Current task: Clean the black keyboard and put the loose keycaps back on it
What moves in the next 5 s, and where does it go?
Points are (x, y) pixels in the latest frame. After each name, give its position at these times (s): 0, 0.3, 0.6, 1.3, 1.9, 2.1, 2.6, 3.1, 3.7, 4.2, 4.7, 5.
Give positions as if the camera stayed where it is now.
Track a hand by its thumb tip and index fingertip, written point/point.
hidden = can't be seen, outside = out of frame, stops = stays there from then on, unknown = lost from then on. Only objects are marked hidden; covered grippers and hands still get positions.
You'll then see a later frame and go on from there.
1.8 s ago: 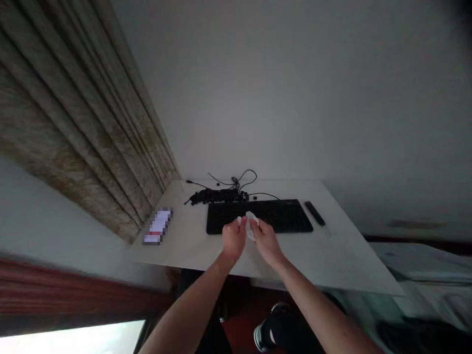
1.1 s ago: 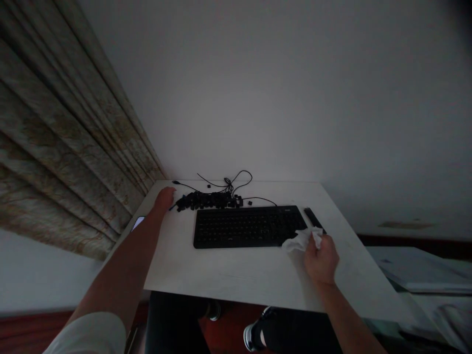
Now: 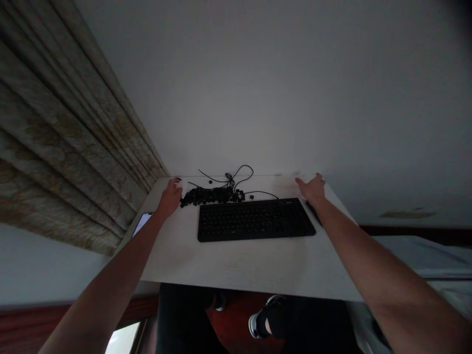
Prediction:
small white cleaning wipe: (178, 186) (224, 212) (227, 221) (205, 212) (200, 210) (204, 211) (197, 212) (215, 209) (211, 210) (198, 210) (218, 208) (240, 206)
left hand: (181, 189)/(181, 184) (218, 217)/(217, 213) (208, 229)/(211, 221) (194, 225)/(199, 216) stops

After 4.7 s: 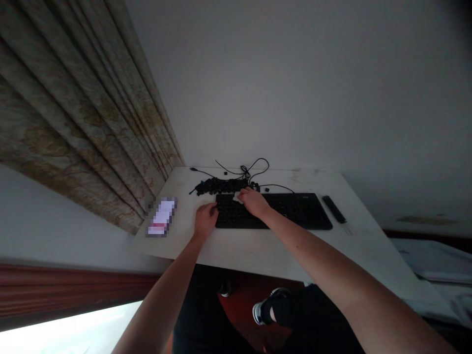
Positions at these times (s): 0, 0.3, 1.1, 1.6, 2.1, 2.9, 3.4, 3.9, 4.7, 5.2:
small white cleaning wipe: (237, 197) (258, 196) (231, 198) (258, 197) (290, 196) (215, 199) (239, 199) (276, 199) (294, 197) (307, 195)
right hand: (243, 200)/(239, 202) (263, 200)/(260, 203) (237, 201)/(231, 203) (265, 201)/(256, 202) (299, 200)/(287, 201) (218, 202)/(215, 203) (245, 200)/(240, 204) (280, 202)/(272, 203) (305, 200)/(289, 195) (316, 198)/(300, 194)

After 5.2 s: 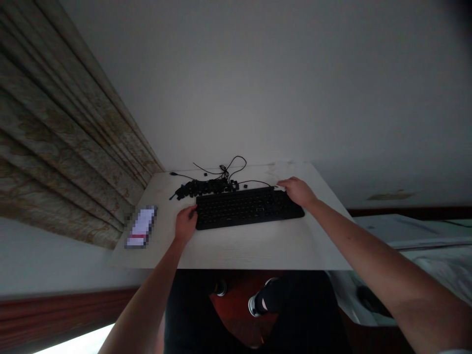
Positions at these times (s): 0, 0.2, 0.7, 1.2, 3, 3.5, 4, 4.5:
small white cleaning wipe: (280, 187) (273, 190) (271, 191) (278, 189) (200, 203) (210, 204) (200, 206) (229, 203)
right hand: (288, 189)/(274, 187) (282, 192)/(268, 189) (281, 192)/(267, 189) (287, 191)/(273, 189) (206, 204)/(200, 208) (216, 205)/(210, 207) (204, 206)/(200, 208) (230, 203)/(228, 206)

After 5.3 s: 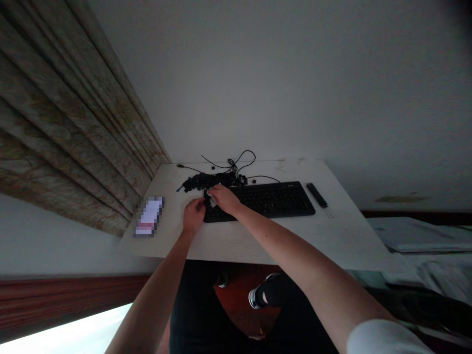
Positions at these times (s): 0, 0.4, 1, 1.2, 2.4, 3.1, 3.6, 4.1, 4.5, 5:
small white cleaning wipe: (212, 199) (209, 200) (213, 201) (219, 199) (233, 196) (248, 197) (252, 195) (252, 192) (260, 194) (272, 195)
right hand: (213, 196)/(207, 196) (212, 200)/(210, 202) (216, 198)/(214, 202) (222, 196)/(222, 201) (236, 195)/(236, 200) (251, 195)/(251, 200) (255, 195)/(256, 200) (256, 194)/(256, 198) (264, 191)/(262, 196) (274, 194)/(275, 200)

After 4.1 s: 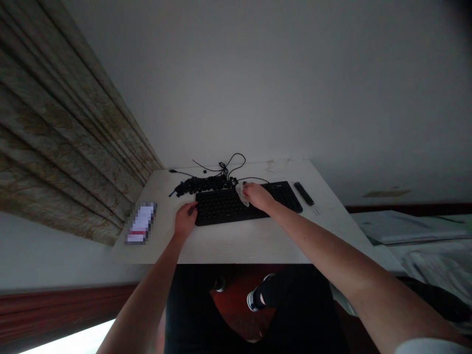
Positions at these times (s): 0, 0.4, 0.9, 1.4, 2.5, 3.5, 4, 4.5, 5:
small white cleaning wipe: (242, 194) (249, 195) (261, 196) (255, 195) (273, 192) (279, 191) (284, 192) stops
right hand: (246, 195)/(246, 199) (253, 191)/(252, 197) (263, 194)/(264, 200) (258, 194)/(258, 200) (279, 190)/(275, 194) (286, 188)/(281, 191) (290, 190)/(283, 191) (292, 192)/(287, 195) (285, 192)/(285, 196)

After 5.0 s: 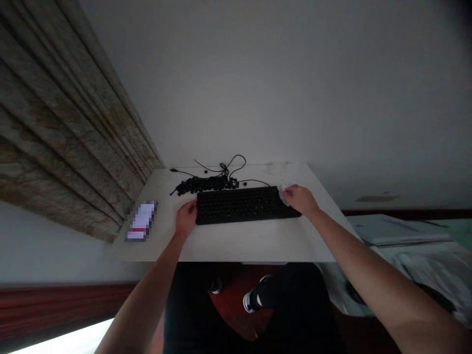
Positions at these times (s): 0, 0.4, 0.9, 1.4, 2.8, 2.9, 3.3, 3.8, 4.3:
small white cleaning wipe: (285, 196) (256, 188) (192, 203) (191, 207) (197, 218) (202, 219) (191, 205) (199, 202) (212, 201)
left hand: (194, 207)/(198, 201) (191, 206)/(194, 201) (183, 208)/(187, 200) (181, 208)/(186, 200) (191, 206)/(194, 202) (192, 206)/(196, 203) (190, 209)/(189, 197) (193, 208)/(197, 203) (194, 208)/(194, 198)
right hand: (284, 193)/(283, 197) (258, 192)/(254, 188) (198, 204)/(196, 208) (200, 207)/(193, 209) (201, 228)/(198, 233) (209, 223)/(206, 230) (198, 209)/(190, 212) (207, 206)/(198, 208) (220, 205)/(212, 210)

